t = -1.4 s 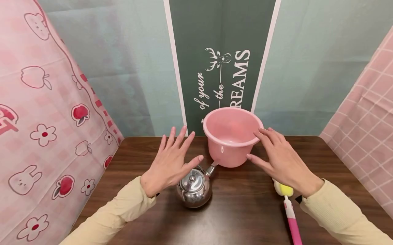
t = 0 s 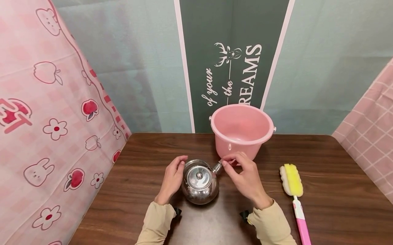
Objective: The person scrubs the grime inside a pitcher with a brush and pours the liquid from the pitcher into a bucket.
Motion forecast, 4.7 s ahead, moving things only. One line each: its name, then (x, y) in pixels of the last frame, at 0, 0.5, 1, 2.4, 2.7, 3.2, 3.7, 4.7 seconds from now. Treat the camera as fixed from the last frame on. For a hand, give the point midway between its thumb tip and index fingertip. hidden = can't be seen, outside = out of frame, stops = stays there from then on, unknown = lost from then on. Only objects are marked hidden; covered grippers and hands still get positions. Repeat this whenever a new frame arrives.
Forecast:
right hand: (228, 163) (211, 171) (204, 175) (204, 175) unknown

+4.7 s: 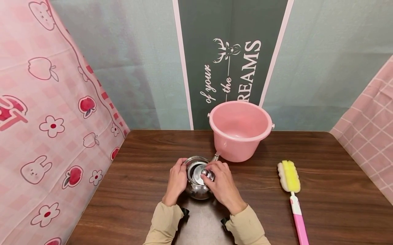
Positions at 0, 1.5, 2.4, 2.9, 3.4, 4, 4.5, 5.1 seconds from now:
round steel teapot lid: (203, 174) (213, 176) (231, 176) (233, 180) (233, 183) stops
right hand: (207, 175) (222, 179) (240, 178) (242, 182) (241, 185) stops

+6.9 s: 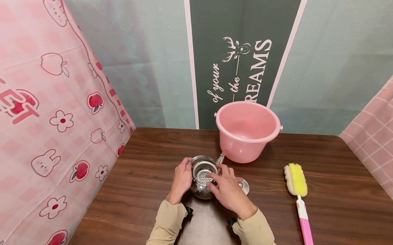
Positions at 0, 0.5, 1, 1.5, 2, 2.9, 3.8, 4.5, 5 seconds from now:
perforated steel strainer basket: (204, 174) (205, 174) (205, 173) (205, 172) (206, 171) (206, 170) (207, 168) (209, 170) (212, 170)
right hand: (211, 182) (213, 187) (212, 187) (211, 186) (213, 184) (213, 182) (214, 181) (219, 183) (221, 182)

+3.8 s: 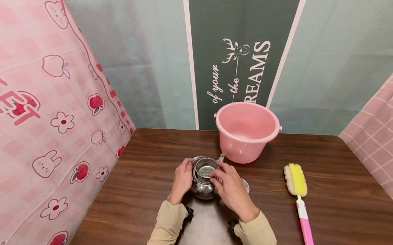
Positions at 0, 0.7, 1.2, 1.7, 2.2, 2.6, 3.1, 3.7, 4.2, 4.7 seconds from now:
perforated steel strainer basket: (207, 169) (209, 170) (212, 171) (215, 171) (222, 171) (230, 171) (241, 172) (253, 177) (262, 183) (266, 187)
right hand: (214, 181) (218, 183) (221, 183) (225, 184) (231, 185) (239, 185) (250, 185) (262, 191) (271, 197) (276, 200)

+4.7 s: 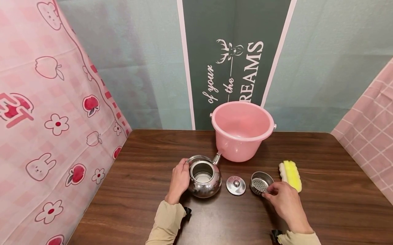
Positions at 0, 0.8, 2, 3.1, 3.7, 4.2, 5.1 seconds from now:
yellow sponge brush with pink handle: (293, 182) (293, 182) (293, 182) (290, 202) (295, 186) (250, 190) (223, 187)
right hand: (271, 196) (274, 199) (294, 195) (303, 213) (305, 196) (272, 198) (255, 187)

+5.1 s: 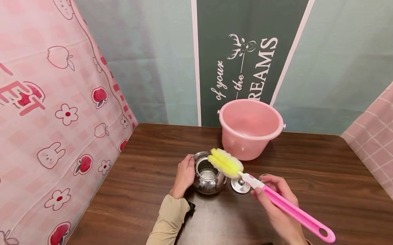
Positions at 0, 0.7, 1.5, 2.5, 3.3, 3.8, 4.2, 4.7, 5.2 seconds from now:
yellow sponge brush with pink handle: (261, 189) (248, 181) (236, 172) (230, 171) (233, 171) (235, 166) (232, 161) (229, 156) (225, 157)
right hand: (264, 187) (248, 179) (234, 172) (227, 170) (233, 168) (237, 164) (235, 160) (230, 157) (225, 159)

